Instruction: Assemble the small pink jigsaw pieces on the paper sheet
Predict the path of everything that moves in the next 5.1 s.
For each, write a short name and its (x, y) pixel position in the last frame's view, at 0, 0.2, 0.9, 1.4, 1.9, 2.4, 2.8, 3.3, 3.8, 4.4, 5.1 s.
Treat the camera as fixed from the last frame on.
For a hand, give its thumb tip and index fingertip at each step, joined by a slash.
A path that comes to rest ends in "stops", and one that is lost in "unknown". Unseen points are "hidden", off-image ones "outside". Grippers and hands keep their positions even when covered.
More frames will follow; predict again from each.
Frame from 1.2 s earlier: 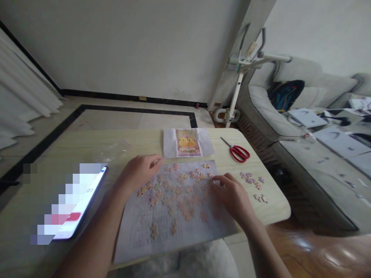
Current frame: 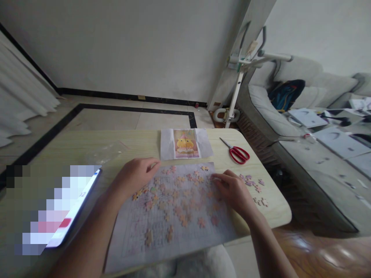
small pink jigsaw piece: hidden hidden (208, 178) (177, 168) (206, 173) (207, 178) hidden hidden hidden hidden hidden
small pink jigsaw piece: hidden hidden hidden hidden hidden hidden hidden hidden (203, 170) (180, 164) (178, 165)
left hand: (159, 165)/(160, 166) (159, 165)/(160, 167) (160, 165)/(161, 168) (172, 168)/(178, 164) (168, 166)/(171, 164) (165, 164)/(168, 162) (164, 164)/(167, 163) (163, 163)/(167, 163) (164, 163)/(168, 162) (169, 171)/(174, 166) (170, 172)/(175, 170)
right hand: (216, 181)/(211, 177) (214, 181)/(210, 179) (213, 179)/(211, 182) (185, 170)/(185, 170) (212, 174)/(212, 175) (212, 186)/(207, 186) (212, 186)/(206, 184) (212, 185)/(213, 187) (206, 175)/(203, 172) (182, 163)/(182, 164) (181, 164)/(180, 167)

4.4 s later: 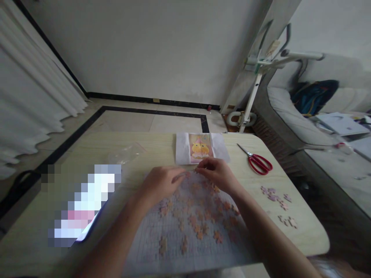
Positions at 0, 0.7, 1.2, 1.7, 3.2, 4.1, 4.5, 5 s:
right hand: (198, 170)/(198, 171) (197, 171)/(196, 173) (196, 171)/(194, 170) (196, 172)/(192, 171) (196, 171)/(195, 173) (195, 175)/(191, 175) stops

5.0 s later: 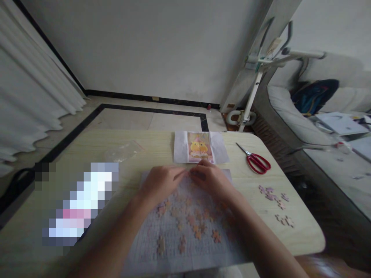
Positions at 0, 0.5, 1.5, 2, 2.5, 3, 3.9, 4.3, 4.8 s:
left hand: (185, 174)/(188, 172) (185, 175)/(185, 177) (185, 175)/(185, 177) (185, 175)/(187, 176) (186, 174)/(187, 173) (185, 175)/(186, 175) (178, 171)/(176, 175) (181, 177)/(182, 175) (171, 170)/(171, 172)
right hand: (193, 175)/(190, 175) (194, 176)/(190, 173) (196, 175)/(189, 175) (195, 173)/(188, 173) (195, 175)/(191, 174) (197, 175)/(193, 176) (204, 176)/(200, 174) (196, 185)/(196, 187) (195, 183)/(194, 186)

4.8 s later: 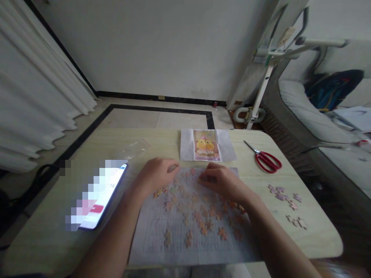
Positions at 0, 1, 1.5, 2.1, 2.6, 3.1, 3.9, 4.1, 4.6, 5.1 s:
left hand: (177, 168)/(177, 170) (167, 169)/(169, 167) (171, 173)/(168, 174) (173, 171)/(173, 173) (177, 172)/(177, 175) (178, 170)/(176, 175) (178, 169)/(178, 173) (181, 173)/(181, 174) (181, 179)/(177, 182) (178, 176)/(173, 181)
right hand: (201, 180)/(201, 183) (203, 176)/(202, 177) (205, 174)/(204, 176) (205, 174)/(203, 175) (205, 175)/(203, 175) (218, 161)/(214, 161) (222, 179)/(221, 177) (221, 182)/(219, 178) (219, 179)/(220, 178) (220, 176)/(219, 176)

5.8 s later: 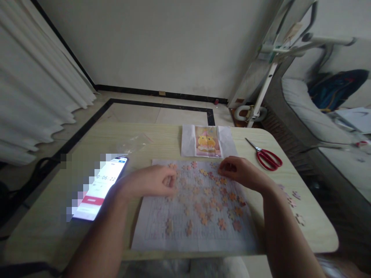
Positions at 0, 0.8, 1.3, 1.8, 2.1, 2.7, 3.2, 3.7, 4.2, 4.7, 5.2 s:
small pink jigsaw piece: hidden hidden hidden (187, 175) (192, 163) (194, 163) stops
small pink jigsaw piece: hidden hidden hidden hidden (199, 175) (201, 165) stops
left hand: (172, 193)/(169, 190) (170, 196)/(171, 197) (171, 199)/(172, 197) (189, 179)/(184, 179) (193, 158)/(190, 158) (196, 161)/(192, 162) (199, 163)/(193, 164) (198, 164)/(192, 164) (200, 164)/(194, 164) (197, 165)/(198, 165) (194, 165)/(196, 164)
right hand: (221, 172)/(221, 172) (217, 166)/(218, 171) (198, 198)/(194, 201) (199, 196)/(199, 204) (202, 174)/(202, 174) (201, 165)/(203, 165) (203, 164)/(205, 165) (202, 165)/(203, 168) (203, 167)/(203, 169) stops

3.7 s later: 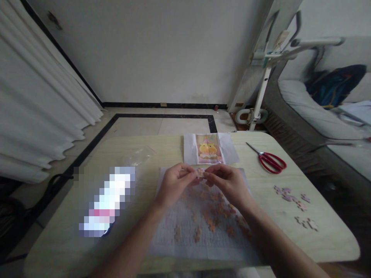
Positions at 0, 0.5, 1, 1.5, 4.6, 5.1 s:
small pink jigsaw piece: (199, 173) (199, 173) (199, 172) (198, 172) (184, 165) (179, 161)
left hand: (200, 172)/(194, 173) (201, 173)/(196, 172) (198, 173)/(200, 173) (196, 173)/(198, 173) (184, 164)/(183, 162) (178, 160)/(177, 159)

